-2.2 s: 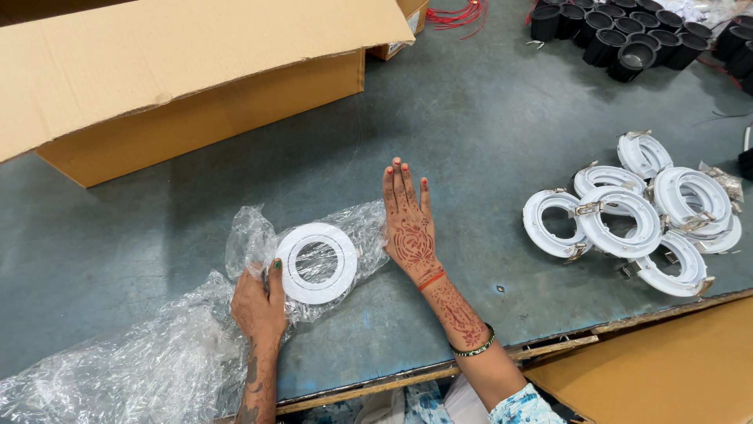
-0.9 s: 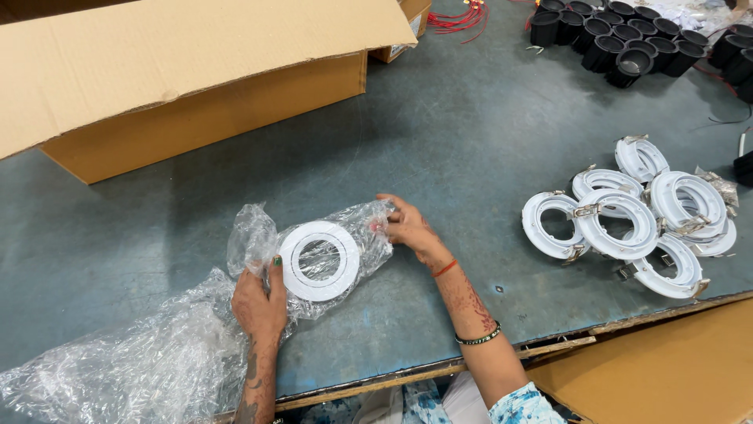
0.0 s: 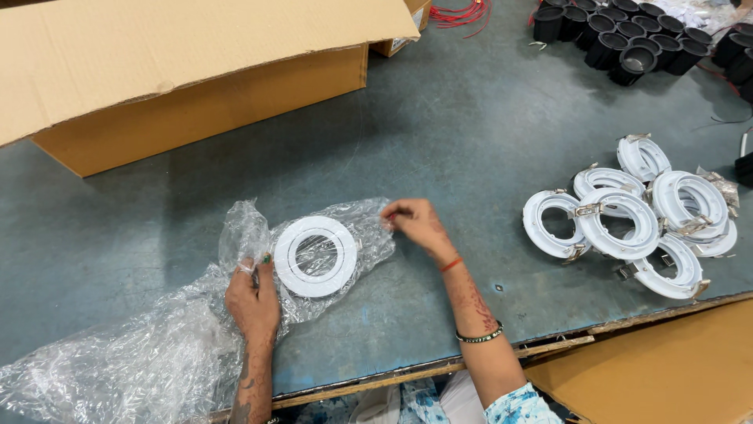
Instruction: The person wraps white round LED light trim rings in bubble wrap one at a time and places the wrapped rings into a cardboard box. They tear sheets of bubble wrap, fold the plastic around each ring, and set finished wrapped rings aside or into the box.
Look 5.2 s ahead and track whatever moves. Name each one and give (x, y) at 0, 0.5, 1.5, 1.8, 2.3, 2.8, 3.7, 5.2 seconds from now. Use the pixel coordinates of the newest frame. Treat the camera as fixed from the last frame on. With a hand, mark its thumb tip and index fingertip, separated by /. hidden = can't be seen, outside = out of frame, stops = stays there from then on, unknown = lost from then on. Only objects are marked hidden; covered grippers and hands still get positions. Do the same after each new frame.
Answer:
small clear plastic wrap: (308, 245) (306, 243) (306, 247) (306, 246) (305, 248) (299, 251) (292, 249) (302, 250)
right hand: (391, 215)/(383, 211) (361, 251)/(383, 168) (473, 173)/(419, 153) (442, 181)/(423, 185) (400, 204)/(390, 207) (370, 224)/(367, 220) (351, 240)/(350, 222) (372, 237)/(360, 203)

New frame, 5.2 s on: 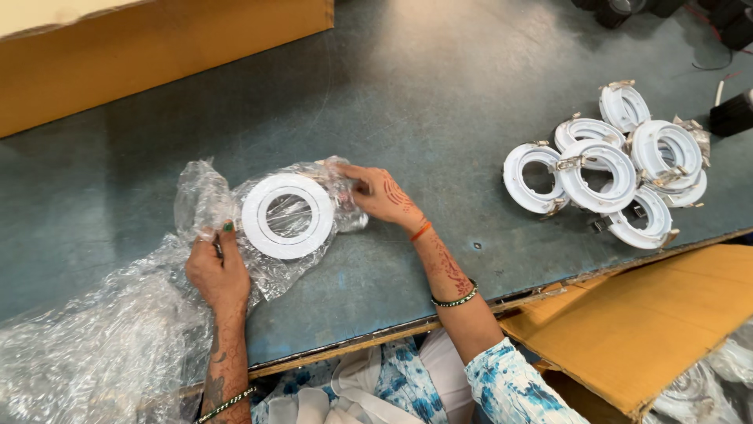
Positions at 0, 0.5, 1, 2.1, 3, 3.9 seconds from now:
white LED trim ring: (287, 216) (286, 216) (291, 217) (302, 217) (301, 187) (300, 185)
small clear plastic wrap: (272, 213) (268, 213) (268, 214) (280, 216) (284, 190) (285, 192)
left hand: (227, 225)/(225, 230) (227, 227)/(226, 231) (221, 228)/(223, 229) (264, 227)/(239, 220) (270, 233)/(247, 202) (291, 238)/(290, 228)
right hand: (347, 196)/(332, 160) (326, 210)/(325, 168) (320, 211)/(320, 164) (328, 242)/(309, 174) (317, 204)/(328, 155) (317, 198)/(327, 152)

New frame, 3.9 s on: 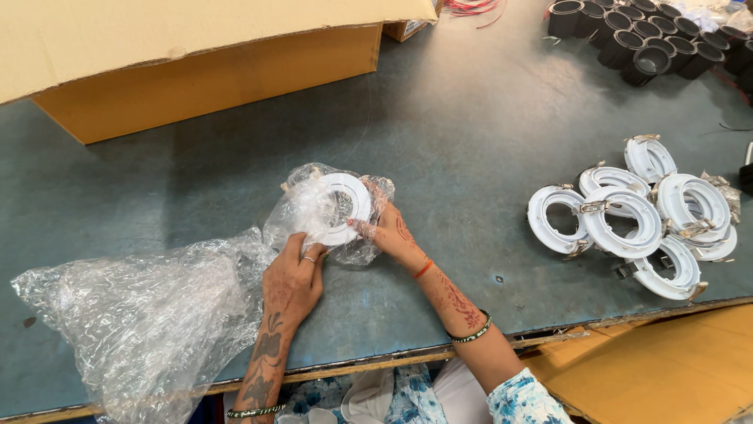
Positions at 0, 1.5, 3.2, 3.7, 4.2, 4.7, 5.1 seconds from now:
white LED trim ring: (335, 208) (431, 172) (555, 166) (421, 178) (389, 190) (423, 249) (425, 251)
small clear plastic wrap: (320, 214) (295, 216) hidden (313, 224) (309, 231) stops
left hand: (322, 258)/(322, 248) (245, 241)/(233, 239) unknown
right hand: (348, 223)/(362, 181) (451, 179)/(447, 176) (497, 172)/(530, 142) (434, 169)/(444, 165) (407, 193)/(403, 191) (428, 226)/(415, 209) (396, 227)/(398, 217)

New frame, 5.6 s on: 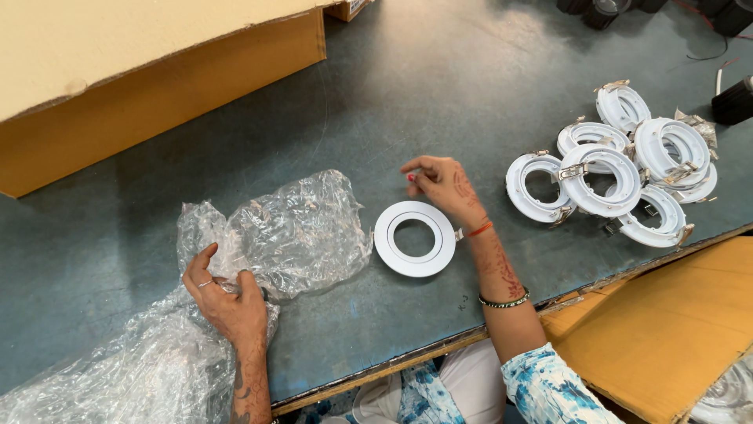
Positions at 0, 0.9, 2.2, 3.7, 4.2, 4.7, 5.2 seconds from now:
white LED trim ring: (414, 238) (411, 248) (394, 192) (503, 124) stops
small clear plastic wrap: (282, 238) (279, 236) (273, 240) (327, 256) (337, 249) (356, 253) (378, 303)
large clear bag of plastic wraps: (135, 371) (135, 371) (135, 371) (123, 362) (126, 397) (78, 328) (118, 335)
left hand: (242, 276)/(215, 247) (241, 276)/(214, 248) (229, 285)/(209, 265) (292, 275)/(262, 239) (247, 323)/(216, 282) (242, 313)/(211, 298) (254, 308)/(243, 311)
right hand: (411, 178)/(401, 172) (383, 211)/(382, 212) (419, 170)/(419, 175) (333, 261)/(304, 226) (347, 241)/(329, 223) (356, 252)/(331, 239) (368, 300)/(340, 301)

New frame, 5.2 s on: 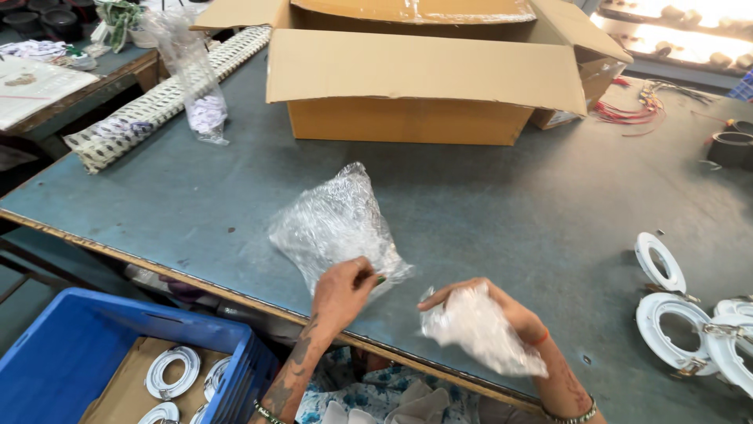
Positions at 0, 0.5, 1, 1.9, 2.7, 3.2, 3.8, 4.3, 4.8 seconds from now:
small clear plastic wrap: (476, 329) (449, 338) hidden hidden hidden hidden hidden hidden hidden
large clear bag of plastic wraps: (335, 230) (344, 257) (482, 258) (414, 304) (410, 268) (386, 260) (376, 249) (398, 265) (344, 254)
left hand: (380, 279)/(370, 278) (402, 275)/(403, 271) (485, 365)/(488, 359) (519, 385)/(519, 382) (475, 346)/(480, 304) (440, 302)/(438, 269) (421, 321)/(435, 298) (446, 342)/(439, 334) (399, 282)/(410, 272)
right hand: (473, 319)/(444, 312) (457, 338)/(448, 309) (444, 333)/(440, 306) (446, 350)/(436, 328) (471, 310)/(439, 289) (402, 346)/(403, 323) (398, 341)/(401, 310) (381, 350)/(377, 335) (366, 336)/(367, 332)

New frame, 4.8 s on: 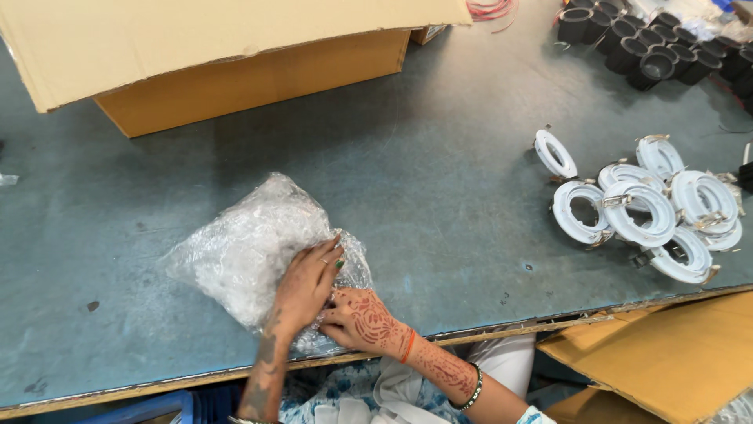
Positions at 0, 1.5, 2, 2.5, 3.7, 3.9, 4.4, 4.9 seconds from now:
large clear bag of plastic wraps: (261, 259) hidden hidden hidden (225, 279) stops
white trim ring in plastic wrap: hidden hidden outside outside (350, 236) (349, 240) (333, 218) (331, 220)
right hand: (323, 331)/(322, 327) outside/(665, 405) outside/(692, 398) outside (355, 212)/(348, 219) (364, 201)/(347, 204) (356, 210)/(365, 193) (377, 185)/(386, 199)

